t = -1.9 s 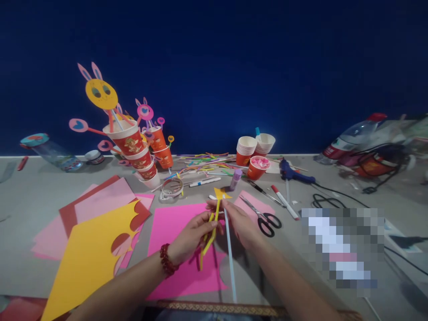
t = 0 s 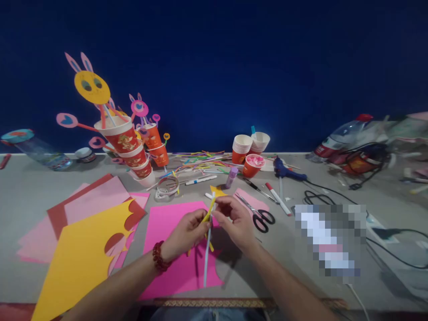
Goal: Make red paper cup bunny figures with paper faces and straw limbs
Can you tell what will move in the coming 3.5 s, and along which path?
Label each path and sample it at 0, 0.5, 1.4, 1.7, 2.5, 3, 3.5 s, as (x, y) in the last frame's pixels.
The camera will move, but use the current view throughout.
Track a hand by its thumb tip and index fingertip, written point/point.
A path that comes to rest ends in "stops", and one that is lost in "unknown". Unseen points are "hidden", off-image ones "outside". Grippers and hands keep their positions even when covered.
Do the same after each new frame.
pale blue straw: (208, 243) (210, 246) (211, 241) (212, 232) (212, 232) (212, 233) (207, 239)
yellow bendy straw: (208, 217) (242, 211) (216, 237) (215, 237) (216, 233) (215, 234) (211, 237)
yellow bendy straw: (199, 230) (198, 240) (198, 238) (197, 234) (197, 222) (200, 224) (204, 230)
left hand: (215, 221)/(207, 227) (218, 223)/(212, 226) (214, 220)/(212, 223) (205, 214)/(203, 214) (202, 203)/(208, 203) (207, 208)/(204, 210) (210, 212)/(206, 216)
right hand: (214, 209)/(215, 203) (251, 184)/(251, 192) (212, 210)/(216, 209) (213, 208)/(220, 210) (214, 206)/(221, 208) (212, 209)/(219, 210) (209, 211)/(216, 214)

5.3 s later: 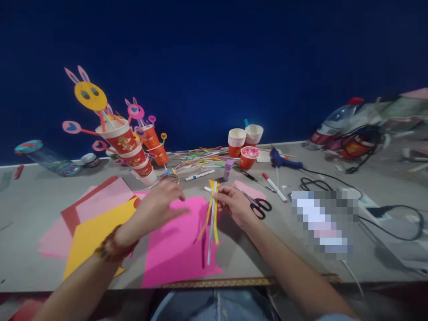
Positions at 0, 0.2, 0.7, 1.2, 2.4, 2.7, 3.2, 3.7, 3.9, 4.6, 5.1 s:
pale blue straw: (211, 227) (207, 227) (206, 224) (205, 226) (206, 228) (205, 224) (205, 225) (205, 225) (206, 224) (206, 223) (200, 214)
yellow bendy straw: (215, 218) (211, 223) (209, 224) (206, 226) (207, 226) (207, 222) (209, 220) (209, 220) (210, 220) (210, 220) hidden
yellow bendy straw: (207, 217) (204, 216) (203, 220) (202, 223) (202, 224) (202, 220) (202, 219) (203, 221) (204, 220) (204, 220) (199, 214)
left hand: (181, 183)/(182, 186) (208, 203)/(207, 209) (216, 205)/(217, 215) (212, 208)/(215, 217) (215, 204)/(218, 215) (212, 202)/(217, 213) (210, 199)/(217, 210) (210, 202)/(216, 212) (212, 202)/(217, 212) (213, 203)/(216, 217) unknown
right hand: (212, 195)/(218, 196) (210, 196)/(215, 198) (207, 199)/(214, 202) (205, 200)/(211, 204) (205, 198)/(212, 204) (205, 197)/(214, 199) (207, 194)/(212, 200) (205, 196)/(211, 204) (206, 195)/(213, 204) (203, 196)/(212, 206) (282, 167)/(266, 174)

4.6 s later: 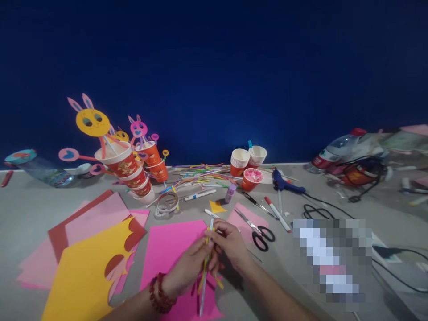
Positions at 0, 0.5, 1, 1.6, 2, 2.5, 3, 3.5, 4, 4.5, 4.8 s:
pale blue straw: (207, 263) (201, 255) (195, 245) (134, 234) (130, 233) (180, 233) (188, 240) (188, 242) (187, 241) (188, 225) (197, 227)
yellow bendy straw: (205, 259) (200, 254) (194, 248) (128, 230) (124, 232) (179, 227) (185, 235) (186, 244) (183, 236) (187, 227) (194, 230)
clear tape roll: (167, 202) (167, 202) (167, 202) (167, 198) (165, 209) (201, 230) (208, 235) (208, 238) (209, 236) (216, 231) (216, 231)
right hand: (204, 230)/(213, 240) (292, 213)/(274, 215) (237, 215)/(235, 223) (154, 216)/(151, 222) (165, 205)/(167, 208) (203, 235)/(205, 231) (209, 241)/(210, 238) (214, 243)/(210, 241) (218, 241)/(211, 239) (215, 240)/(216, 238) (215, 237)/(217, 239)

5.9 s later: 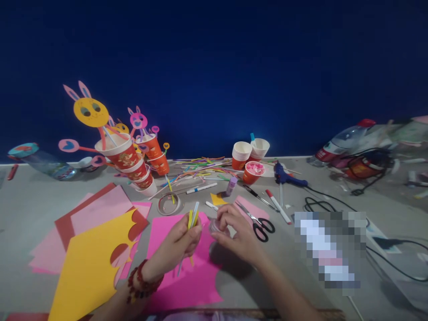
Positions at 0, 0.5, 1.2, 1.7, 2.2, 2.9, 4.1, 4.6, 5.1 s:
pale blue straw: (189, 235) (190, 239) (193, 242) (197, 242) (197, 241) (198, 239) (199, 234) stops
yellow bendy straw: (191, 235) (194, 239) (197, 238) (199, 242) stops
yellow bendy straw: (188, 227) (189, 230) (191, 235) (195, 236) (197, 234) (198, 233) (197, 232) (197, 236) (198, 236)
clear tape roll: (219, 228) (222, 232) (231, 223) (225, 221) (224, 220) (224, 218) (221, 219) (221, 223) (221, 224)
left hand: (200, 224)/(198, 233) (203, 227)/(200, 235) (196, 217)/(205, 226) (202, 221)/(208, 233) (205, 221)/(204, 236) (206, 220)/(205, 234) (203, 219)/(203, 236) (200, 220)/(206, 237) (201, 223)/(209, 240)
right hand: (211, 232)/(224, 235) (209, 236)/(215, 226) (223, 224)/(222, 227) (213, 223)/(214, 227) (210, 219)/(210, 224) (209, 217)/(213, 222) (206, 220)/(209, 214) (207, 225)/(200, 214) (207, 229)/(204, 226)

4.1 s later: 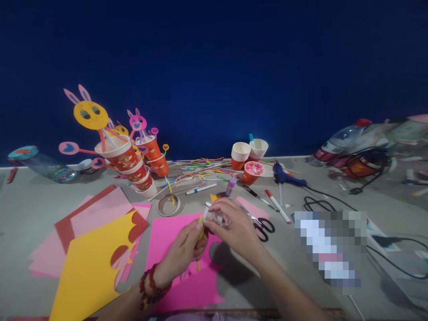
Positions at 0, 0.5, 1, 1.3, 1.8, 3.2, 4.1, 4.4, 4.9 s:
pale blue straw: (199, 234) (200, 234) (201, 234) (201, 233) (201, 234) (205, 234) (207, 232) stops
yellow bendy straw: (197, 232) (197, 236) (198, 236) (198, 235) (198, 235) (201, 233) (205, 235) stops
clear tape roll: (220, 218) (221, 223) (220, 224) (220, 223) (219, 223) (218, 222) (222, 226) (221, 227) (216, 231)
left hand: (203, 219)/(203, 236) (199, 220)/(206, 237) (201, 223)/(209, 240) (201, 223)/(210, 241) (200, 223)/(209, 243) (206, 232)/(209, 245) (213, 234)/(211, 242) (213, 232)/(214, 241) (213, 234)/(213, 246)
right hand: (206, 220)/(209, 214) (206, 225)/(199, 214) (207, 229)/(203, 226) (207, 230)/(199, 221) (206, 228)/(205, 228) (219, 233)/(219, 224) (209, 223)/(216, 230) (210, 221)/(219, 228) (221, 210)/(225, 224)

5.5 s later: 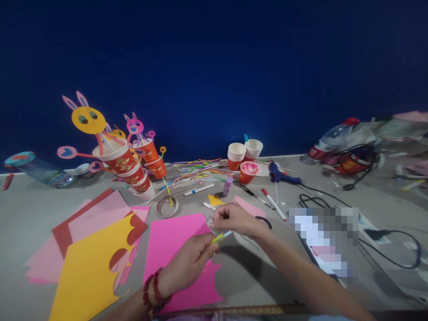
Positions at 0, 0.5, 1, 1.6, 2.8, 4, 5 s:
pale blue straw: (218, 239) (217, 243) (213, 241) (211, 240) (195, 229) (190, 246) (190, 260)
yellow bendy straw: (215, 242) (215, 244) (212, 244) (210, 243) (192, 243) (190, 254) (193, 260)
yellow bendy straw: (215, 240) (214, 243) (211, 240) (209, 239) (193, 230) (189, 240) (187, 254)
clear tape roll: (214, 224) (210, 222) (205, 218) (202, 219) (206, 239) (210, 232) (207, 227)
left hand: (219, 243)/(215, 257) (218, 246)/(218, 261) (217, 241)/(216, 255) (215, 237)/(215, 252) (198, 231)/(199, 245) (199, 226)/(202, 239) (200, 223)/(196, 227)
right hand: (207, 227)/(220, 226) (200, 223)/(215, 224) (194, 219)/(209, 220) (194, 222)/(206, 221) (214, 249)/(212, 245) (217, 239)/(215, 236) (240, 222)/(241, 224)

